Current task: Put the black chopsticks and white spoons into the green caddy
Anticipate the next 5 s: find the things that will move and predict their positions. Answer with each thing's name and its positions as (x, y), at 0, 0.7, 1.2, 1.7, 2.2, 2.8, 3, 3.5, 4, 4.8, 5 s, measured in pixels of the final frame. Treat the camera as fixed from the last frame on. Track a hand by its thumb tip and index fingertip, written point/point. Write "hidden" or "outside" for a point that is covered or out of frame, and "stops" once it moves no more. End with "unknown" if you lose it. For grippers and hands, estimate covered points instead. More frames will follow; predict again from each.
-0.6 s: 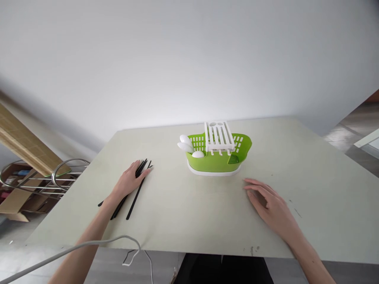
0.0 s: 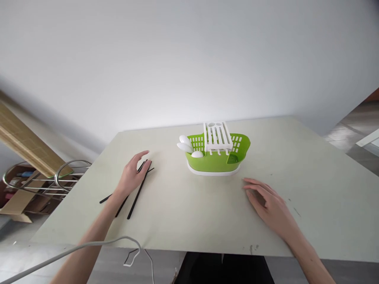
bunch of white spoons: (188, 147) (188, 147) (193, 143) (193, 140) (194, 136) (195, 136) (192, 132) (161, 120) (149, 152) (155, 181) (156, 182)
left hand: (150, 161)/(149, 152) (199, 146)/(198, 143) (199, 143)/(199, 143) (198, 131)/(195, 135) (200, 123)/(196, 127) (200, 122)/(196, 127) (193, 115)/(188, 125) (141, 96)/(149, 110) (148, 126)/(148, 141) (168, 158)/(158, 167) (169, 159)/(159, 168)

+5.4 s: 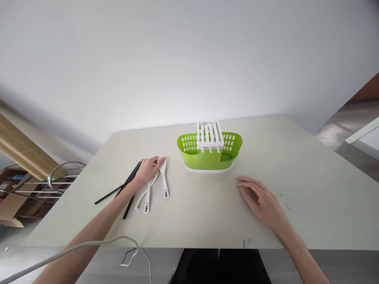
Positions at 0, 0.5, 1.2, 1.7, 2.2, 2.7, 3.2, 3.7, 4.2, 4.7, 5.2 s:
green caddy with white top: (210, 151) (210, 151) (210, 151) (210, 152) (203, 148) (160, 136) (147, 135) stops
left hand: (164, 159)/(155, 168) (160, 160)/(159, 166) (157, 143)/(159, 140) (225, 142)/(225, 130) (211, 141)/(214, 129) (160, 128)/(161, 120) (145, 129)/(145, 120) (193, 176)/(192, 180) (208, 206)/(203, 214) stops

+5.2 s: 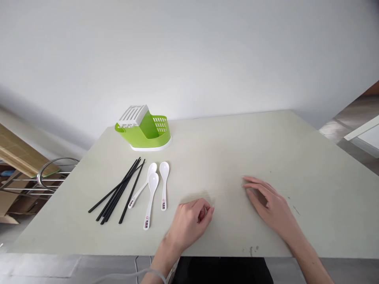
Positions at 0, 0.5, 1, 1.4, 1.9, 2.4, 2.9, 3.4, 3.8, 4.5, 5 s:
bunch of black chopsticks: (120, 189) (120, 189) (120, 189) (120, 189) (120, 189) (122, 186) (115, 189) (115, 188) (115, 181) (85, 159) (196, 177)
left hand: (209, 209)/(207, 216) (209, 210)/(207, 217) (210, 210)/(207, 218) (210, 213)/(207, 219) (137, 180)/(133, 174) (129, 190)/(120, 177) (114, 195)/(114, 189) (111, 197)/(113, 197) (113, 189)/(116, 190) (123, 151)/(118, 177) (206, 165)/(205, 176)

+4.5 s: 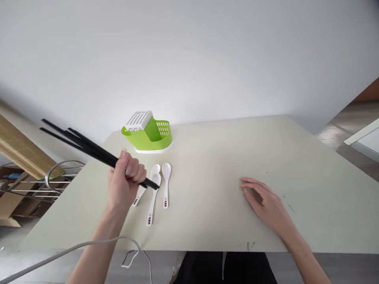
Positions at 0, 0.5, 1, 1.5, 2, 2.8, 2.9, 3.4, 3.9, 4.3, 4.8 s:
bunch of white spoons: (155, 190) (155, 190) (155, 190) (155, 190) (156, 187) (152, 179) (152, 179) (169, 171) (238, 183) (242, 180) (238, 179)
bunch of black chopsticks: (102, 155) (197, 176) (199, 184) (203, 185) stops
left hand: (132, 150)/(127, 173) (206, 165)/(205, 176) (197, 170)/(200, 163) (167, 171)/(165, 164) (166, 184)/(152, 170) (150, 187)/(149, 189) (149, 186)/(149, 189) (174, 175)/(171, 177) (238, 189)/(237, 191) (242, 184)/(240, 183) (235, 188)/(234, 169)
right hand: (246, 192)/(241, 190) (246, 190)/(240, 189) (247, 191)/(241, 189) (247, 191)/(241, 189) (247, 191)/(241, 190) (247, 191)/(241, 189) (247, 191)/(241, 189) (247, 190)/(241, 189) (271, 186)/(266, 175) (261, 186)/(260, 177) (259, 186)/(258, 176)

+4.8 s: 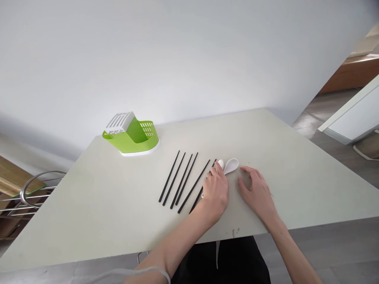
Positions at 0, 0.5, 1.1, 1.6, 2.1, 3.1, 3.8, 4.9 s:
green caddy with white top: (132, 136) (132, 136) (132, 136) (140, 135) (162, 130) (194, 130) stops
left hand: (221, 183)/(219, 165) (212, 173)/(208, 163) (130, 130)/(119, 117) (137, 128)/(132, 121) (161, 120)/(160, 115) (156, 119)/(164, 120) (157, 155)/(155, 166) (165, 163)/(159, 172)
right hand: (241, 179)/(240, 169) (242, 177)/(246, 165) (244, 177)/(251, 163) (245, 177)/(251, 165) (247, 178)/(251, 166) (247, 178)/(248, 169) (245, 178)/(245, 171) (244, 178)/(244, 171)

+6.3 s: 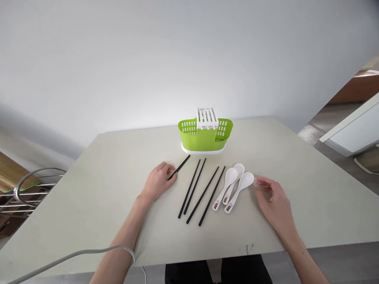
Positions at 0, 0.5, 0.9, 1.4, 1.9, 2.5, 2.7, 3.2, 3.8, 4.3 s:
pair of black chopsticks: (172, 175) (169, 172) (166, 171) (164, 163) (173, 168) (184, 176) (184, 176) (185, 178) (187, 177) (196, 179)
left hand: (175, 174)/(174, 172) (172, 170)/(169, 172) (170, 170)/(169, 169) (169, 162)/(168, 160) (171, 160)/(170, 163) (183, 170)/(180, 173) (183, 170)/(180, 173) (185, 173)/(183, 175) (182, 169)/(185, 170) (185, 170)/(186, 172)
right hand: (258, 188)/(257, 181) (258, 189)/(257, 181) (259, 188)/(258, 181) (261, 187)/(261, 181) (223, 202)/(216, 195) (201, 199)/(191, 205) (201, 199)/(191, 196) (201, 197)/(192, 195) (207, 198)/(204, 213) (224, 199)/(216, 202)

